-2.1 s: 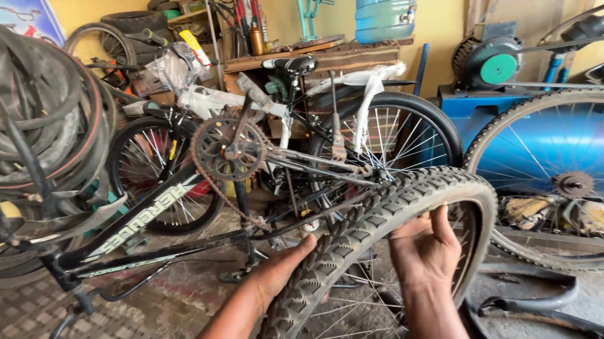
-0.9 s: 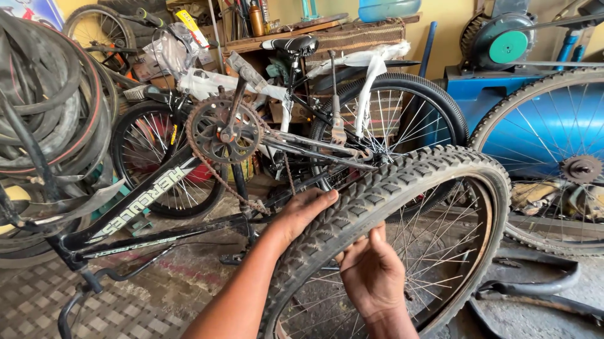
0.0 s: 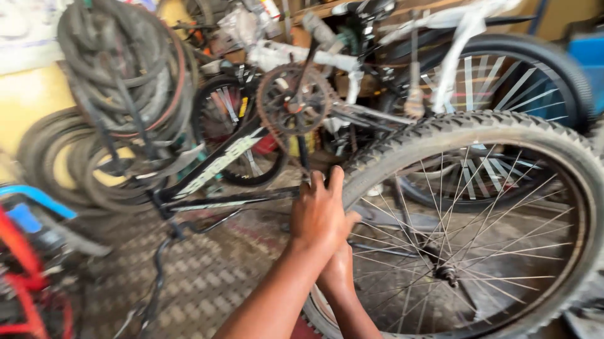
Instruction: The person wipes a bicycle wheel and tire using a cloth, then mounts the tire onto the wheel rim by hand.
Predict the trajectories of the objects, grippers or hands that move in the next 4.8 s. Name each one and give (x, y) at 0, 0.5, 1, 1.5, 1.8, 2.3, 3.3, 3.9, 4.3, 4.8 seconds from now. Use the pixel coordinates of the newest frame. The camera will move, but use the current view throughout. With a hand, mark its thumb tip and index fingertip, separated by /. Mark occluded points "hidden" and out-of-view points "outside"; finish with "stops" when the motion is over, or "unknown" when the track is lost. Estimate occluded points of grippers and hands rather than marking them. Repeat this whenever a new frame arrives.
bicycle wheel with knobby tire: (438, 264) (406, 260) (398, 259) (395, 282) (405, 287) (393, 276) (417, 287) (410, 278) (413, 285) (412, 294)
left hand: (353, 213)/(334, 167) (282, 221)/(277, 180) (272, 221)/(269, 185) (330, 186)/(343, 143) (295, 217)/(276, 185) (276, 207)/(277, 182) (320, 205)/(292, 172) (302, 206)/(289, 205) (308, 213)/(301, 207) (300, 214)/(296, 204)
right hand: (304, 245)/(315, 228) (265, 256)/(278, 221) (276, 307)/(279, 300) (266, 247)/(263, 244) (267, 237)/(276, 223) (250, 259)/(261, 239) (282, 263)/(283, 258) (269, 264)/(275, 245) (278, 237)/(278, 228) (281, 291)/(285, 278)

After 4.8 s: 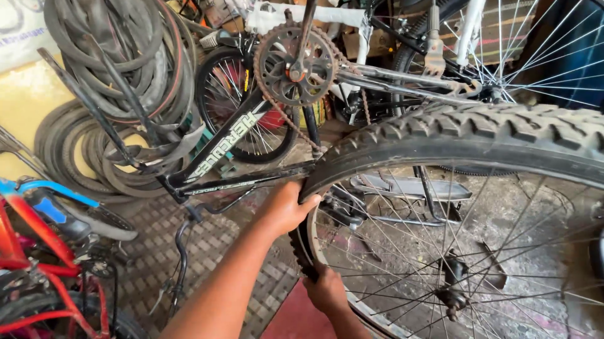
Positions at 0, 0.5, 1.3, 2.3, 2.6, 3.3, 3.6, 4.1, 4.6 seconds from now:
bicycle wheel with knobby tire: (453, 282) (494, 290) (504, 307) (478, 289) (460, 284) (459, 289) (445, 280) (459, 285) (463, 284)
left hand: (319, 198)/(314, 186) (343, 203)/(317, 185) (348, 209)/(347, 199) (343, 186)/(342, 169) (332, 190)/(331, 166) (333, 192)/(310, 159) (308, 195)/(309, 156) (318, 196)/(320, 159) (342, 206)/(309, 173)
right hand: (304, 277)/(308, 263) (332, 247)/(324, 243) (342, 267)/(347, 259) (311, 240)/(315, 207) (296, 289)/(293, 279) (315, 236)/(309, 222) (305, 254)/(308, 222) (303, 244)/(313, 220) (319, 273)/(327, 249)

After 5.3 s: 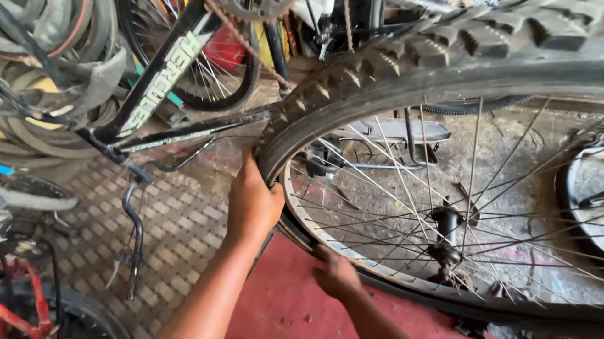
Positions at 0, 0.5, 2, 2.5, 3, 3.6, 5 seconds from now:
bicycle wheel with knobby tire: (446, 235) (442, 229) (431, 197) (431, 203) (419, 177) (465, 196) (531, 194)
dirty brown cloth rag: (467, 311) (467, 311) (467, 311) (467, 311) (467, 311) (467, 311) (393, 247)
left hand: (275, 182)/(256, 145) (273, 188)/(253, 151) (284, 196)/(253, 174) (286, 206)/(250, 186) (290, 199)/(264, 175) (341, 203)/(319, 172) (397, 193)/(390, 142)
right hand: (314, 270)/(319, 248) (326, 276)/(340, 268) (290, 245)/(295, 239) (341, 273)/(340, 258) (341, 281)/(343, 265) (400, 290)/(405, 263) (408, 248)/(407, 240)

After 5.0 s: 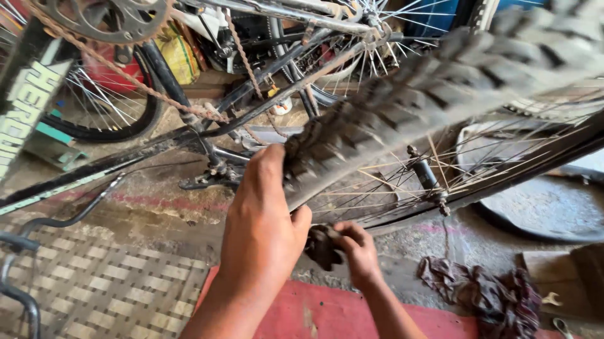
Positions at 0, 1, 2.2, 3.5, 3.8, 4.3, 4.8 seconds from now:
bicycle wheel with knobby tire: (427, 179) (367, 159) (358, 158) (342, 174) (339, 180) (334, 188) (362, 213)
dirty brown cloth rag: (324, 246) (254, 205) (247, 206) (264, 257) (228, 241) (229, 280) (225, 222)
left hand: (300, 200)/(276, 144) (220, 196)/(182, 136) (222, 208)/(168, 153) (205, 201)/(176, 167) (170, 182)/(155, 142) (163, 183)/(162, 151) (184, 162)/(179, 118)
right hand: (339, 241)/(337, 233) (239, 230)/(239, 209) (252, 215)/(256, 199) (257, 280)/(267, 267) (217, 264)/(224, 261) (214, 301)/(223, 288) (203, 238)/(204, 220)

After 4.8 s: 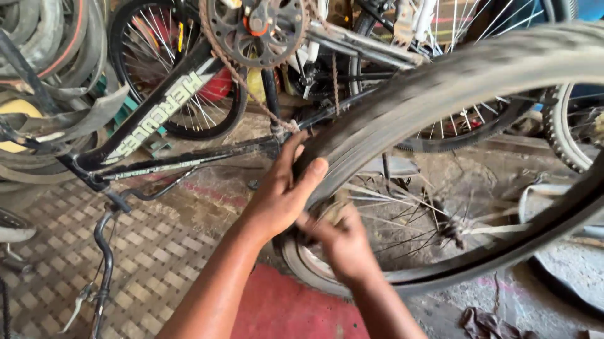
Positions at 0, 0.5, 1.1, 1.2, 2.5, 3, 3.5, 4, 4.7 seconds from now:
bicycle wheel with knobby tire: (444, 221) (444, 213) (452, 218) (452, 217) (435, 221) (439, 258) (436, 276) (524, 159) (460, 189)
dirty brown cloth rag: (328, 211) (316, 268) (317, 226) (314, 247) (427, 290) outside outside hidden hidden
left hand: (324, 160)/(309, 132) (348, 156)/(326, 124) (337, 163)/(327, 143) (342, 160)/(332, 143) (332, 151)/(311, 134) (245, 170)/(257, 158) (221, 198)/(242, 199) (169, 136)/(225, 160) (132, 141)/(165, 149)
right hand: (302, 222)/(304, 210) (308, 282)/(313, 275) (300, 236)/(302, 232) (294, 258)/(297, 257) (450, 296)/(444, 294) outside outside outside outside

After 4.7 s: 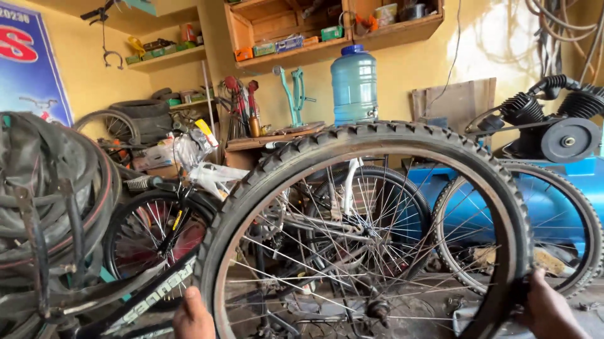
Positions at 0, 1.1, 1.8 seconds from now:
bicycle wheel with knobby tire: (373, 297) outside outside
left hand: (192, 287)/(201, 293) (217, 310)/(172, 325) outside
right hand: (540, 265)/(516, 276) (348, 288)/(345, 279) outside

